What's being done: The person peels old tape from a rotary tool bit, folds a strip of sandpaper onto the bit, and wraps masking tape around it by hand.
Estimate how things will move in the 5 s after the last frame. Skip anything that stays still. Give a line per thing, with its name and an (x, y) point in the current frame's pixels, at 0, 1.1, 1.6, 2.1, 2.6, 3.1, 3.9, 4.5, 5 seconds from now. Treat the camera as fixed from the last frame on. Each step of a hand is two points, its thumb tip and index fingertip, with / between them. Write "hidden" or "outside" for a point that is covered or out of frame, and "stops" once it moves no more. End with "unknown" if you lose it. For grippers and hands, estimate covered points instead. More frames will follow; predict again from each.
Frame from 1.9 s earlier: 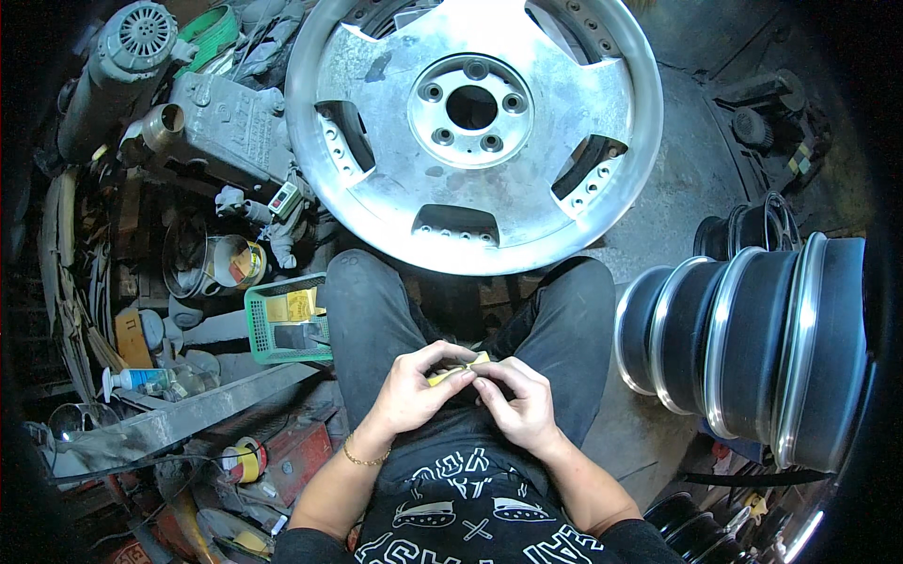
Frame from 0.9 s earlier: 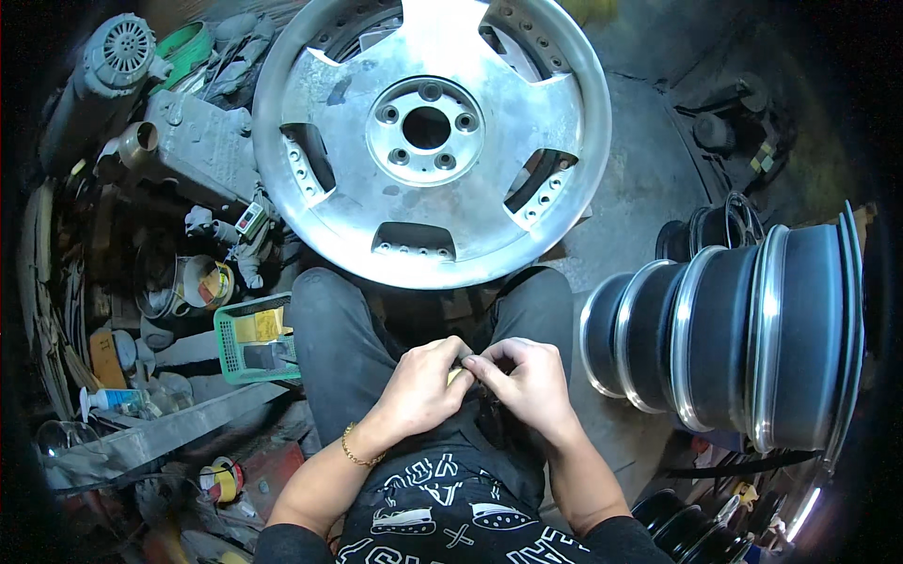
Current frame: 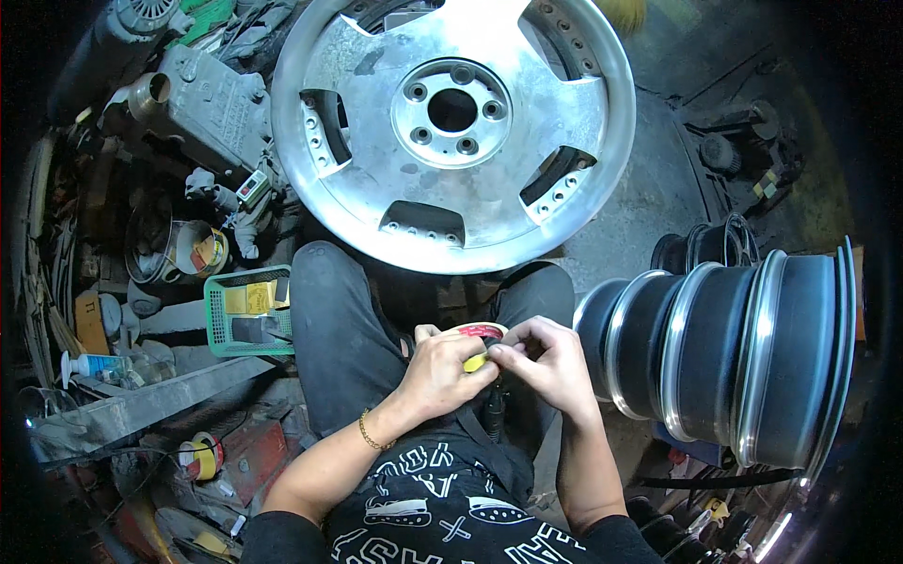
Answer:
yellow masking tape roll with red core: (476, 345) (487, 350) (481, 352) (481, 349) (480, 351) (470, 366) (471, 358) stops
left hand: (497, 368)/(479, 363) (503, 375)/(482, 375) (498, 369)/(497, 354) (487, 366)/(491, 348) (487, 368)/(490, 350) (483, 371)/(482, 363) (489, 379)/(483, 365) (489, 382)/(481, 370) (484, 384)/(477, 368)

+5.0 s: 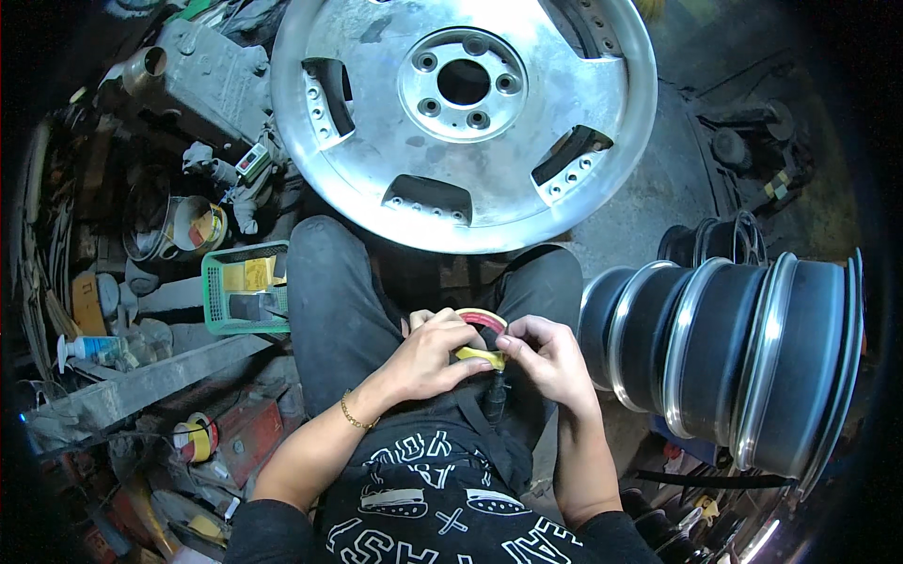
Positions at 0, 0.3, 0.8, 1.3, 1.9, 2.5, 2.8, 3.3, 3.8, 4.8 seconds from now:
left hand: (486, 371)/(479, 353) (495, 370)/(484, 351) (492, 370)/(485, 348) (492, 369)/(483, 348) (492, 368)/(482, 347) (482, 368)/(474, 346) (494, 364)/(482, 344) (477, 363)/(466, 339) (486, 361)/(478, 338) (495, 359)/(479, 340)

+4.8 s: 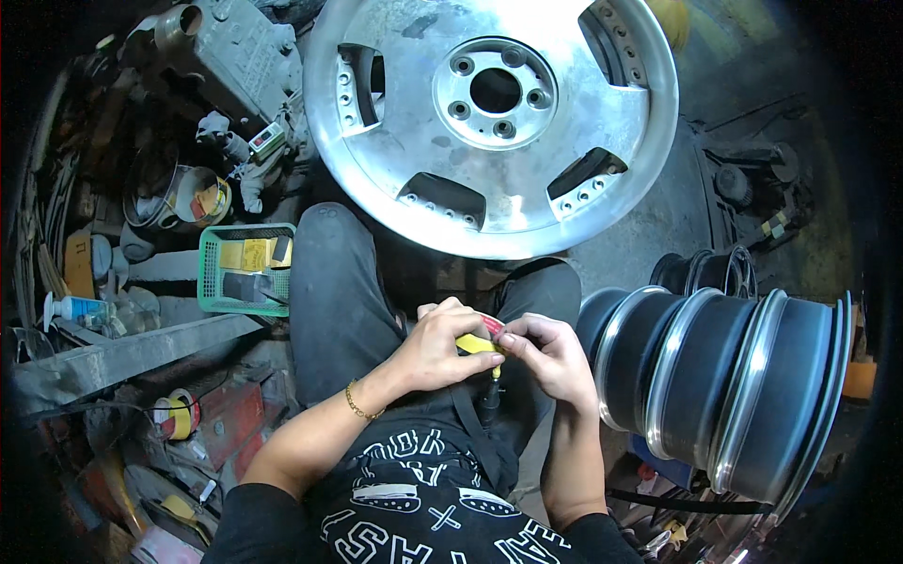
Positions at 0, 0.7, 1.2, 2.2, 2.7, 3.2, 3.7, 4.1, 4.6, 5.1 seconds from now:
yellow masking tape roll with red core: (478, 333) (483, 330) (486, 334) (489, 338) (487, 339) (485, 338) (485, 337) (484, 337) (286, 356) (154, 436)
black rotary tool with sandpaper bit: (491, 396) (492, 394) (493, 392) (493, 397) (493, 396) (491, 396) (494, 403) (495, 404) (472, 388) (473, 380)
left hand: (495, 363)/(481, 343) (491, 354)/(491, 335) (493, 350)/(493, 335) (493, 362)/(498, 344) (491, 366)/(492, 355) (491, 362)/(489, 358) (493, 360)/(481, 368) (472, 341)/(468, 343) (285, 370)/(287, 374) (174, 440)/(159, 429)
right hand: (505, 341)/(502, 338) (505, 334)/(506, 334) (507, 334)/(510, 334) (507, 344)/(509, 343) (504, 345)/(506, 347) (501, 350)/(507, 348) (499, 355)/(504, 351) (504, 360)/(506, 359) (479, 381)/(474, 372) (471, 365)/(458, 361)

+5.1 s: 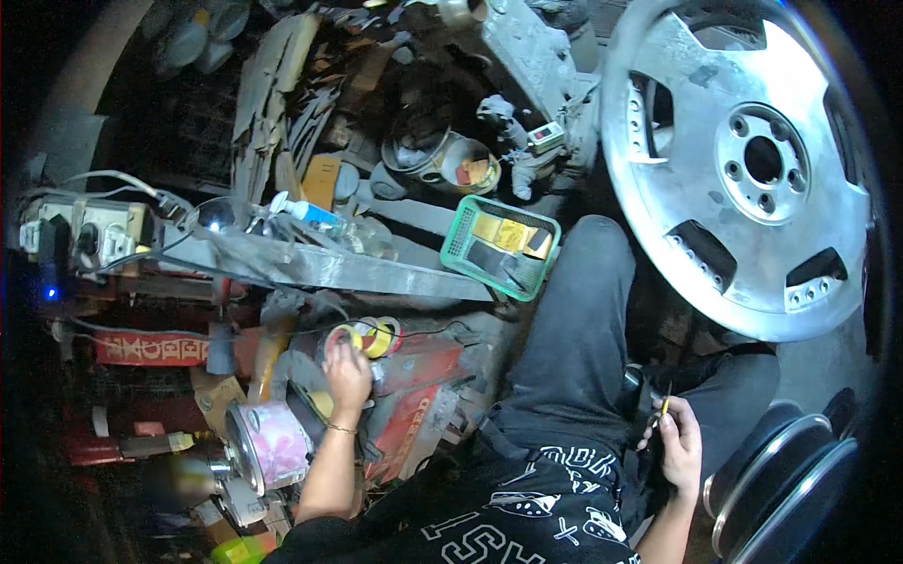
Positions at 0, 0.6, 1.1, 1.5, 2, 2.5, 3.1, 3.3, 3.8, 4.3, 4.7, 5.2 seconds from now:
yellow masking tape roll with red core: (341, 343) (360, 341) stops
black rotary tool with sandpaper bit: (657, 427) (647, 428) (641, 435) (632, 459) (640, 465) (661, 408) (656, 406) (641, 439) (659, 398) (644, 439) (702, 406) (664, 397)
left hand: (358, 354)/(349, 339) (581, 398)/(589, 385) (642, 408)/(639, 404) (649, 424)/(646, 423) (656, 439)/(651, 441) (680, 377)/(671, 380) (668, 383)/(670, 384) (651, 408)/(655, 421) (672, 361)/(667, 357) (671, 398)/(668, 407) (542, 285)/(536, 289) (461, 332)/(453, 330)
right hand: (664, 413)/(655, 405) (628, 424)/(638, 411) (624, 434)/(642, 420) (637, 454)/(614, 450) (647, 462)/(617, 463) (646, 408)/(649, 402) (639, 405)/(636, 399) (646, 443)/(615, 437) (649, 395)/(659, 384) (653, 439)/(625, 437) (694, 393)/(700, 373) (653, 393)/(654, 378)

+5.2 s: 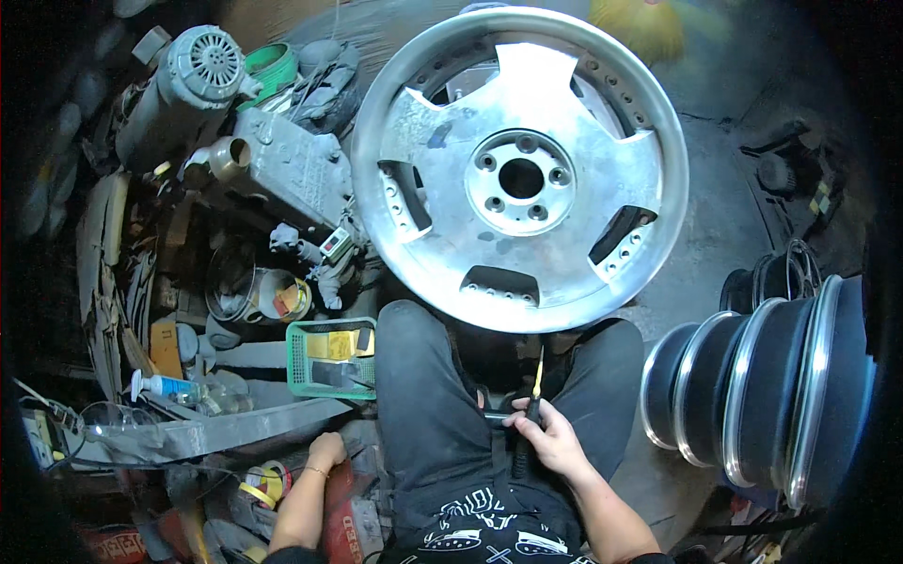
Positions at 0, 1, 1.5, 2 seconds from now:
black rotary tool with sandpaper bit: (532, 415) (536, 398) (531, 404) (484, 408)
left hand: (341, 445)/(333, 447) (469, 433)/(469, 422) (475, 444)/(470, 438) (464, 452)/(462, 433)
right hand: (518, 418)/(514, 406) (565, 390)/(562, 370) (552, 398)/(544, 376) (491, 410)/(477, 391)

